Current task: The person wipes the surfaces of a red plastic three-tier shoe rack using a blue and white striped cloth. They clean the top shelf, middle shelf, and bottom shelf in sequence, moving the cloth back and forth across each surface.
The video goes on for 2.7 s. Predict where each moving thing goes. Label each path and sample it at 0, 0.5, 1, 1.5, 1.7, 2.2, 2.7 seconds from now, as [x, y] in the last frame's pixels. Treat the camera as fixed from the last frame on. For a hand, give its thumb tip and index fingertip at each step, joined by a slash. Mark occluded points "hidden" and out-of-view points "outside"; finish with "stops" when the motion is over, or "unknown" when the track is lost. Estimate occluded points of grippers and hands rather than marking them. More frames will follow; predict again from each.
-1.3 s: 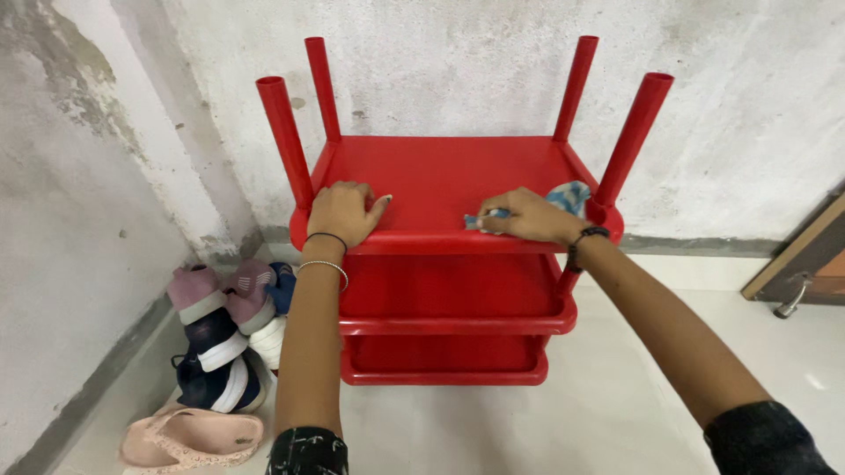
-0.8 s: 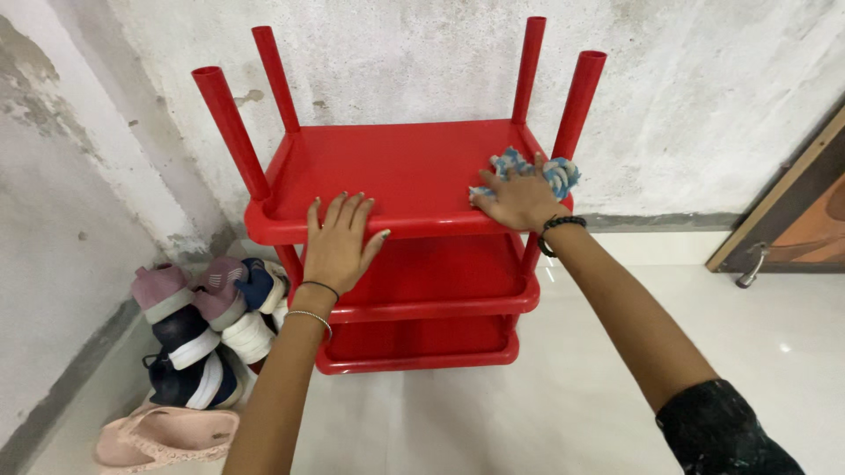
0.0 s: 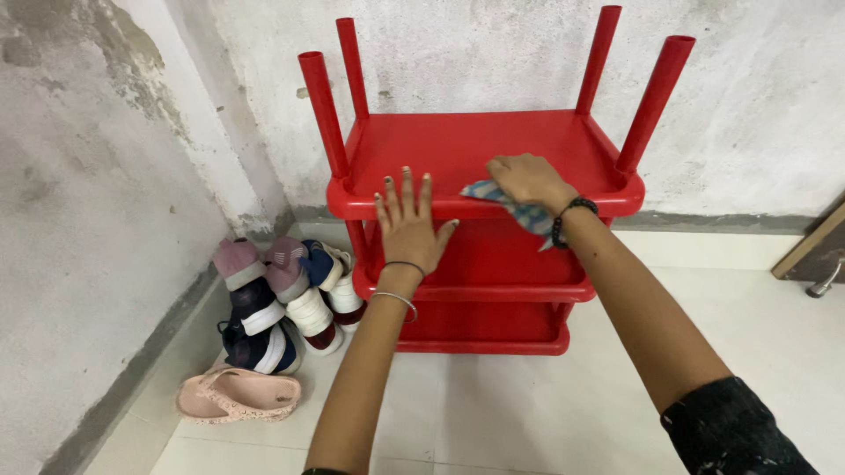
blue and white striped cloth: [518, 207] [406, 235] [392, 220] [534, 208] [535, 206] [544, 200] [478, 201]
left hand: [455, 221]/[424, 173] [376, 220]/[353, 183] [406, 196]/[408, 175] [556, 203]/[544, 192] [560, 195]/[559, 189] [541, 226]/[571, 190] [457, 218]/[486, 192]
right hand: [489, 176]/[495, 174] [378, 197]/[357, 175] [419, 192]/[426, 185] [574, 190]/[579, 183] [583, 191]/[594, 190] [585, 203]/[597, 186] [506, 215]/[506, 183]

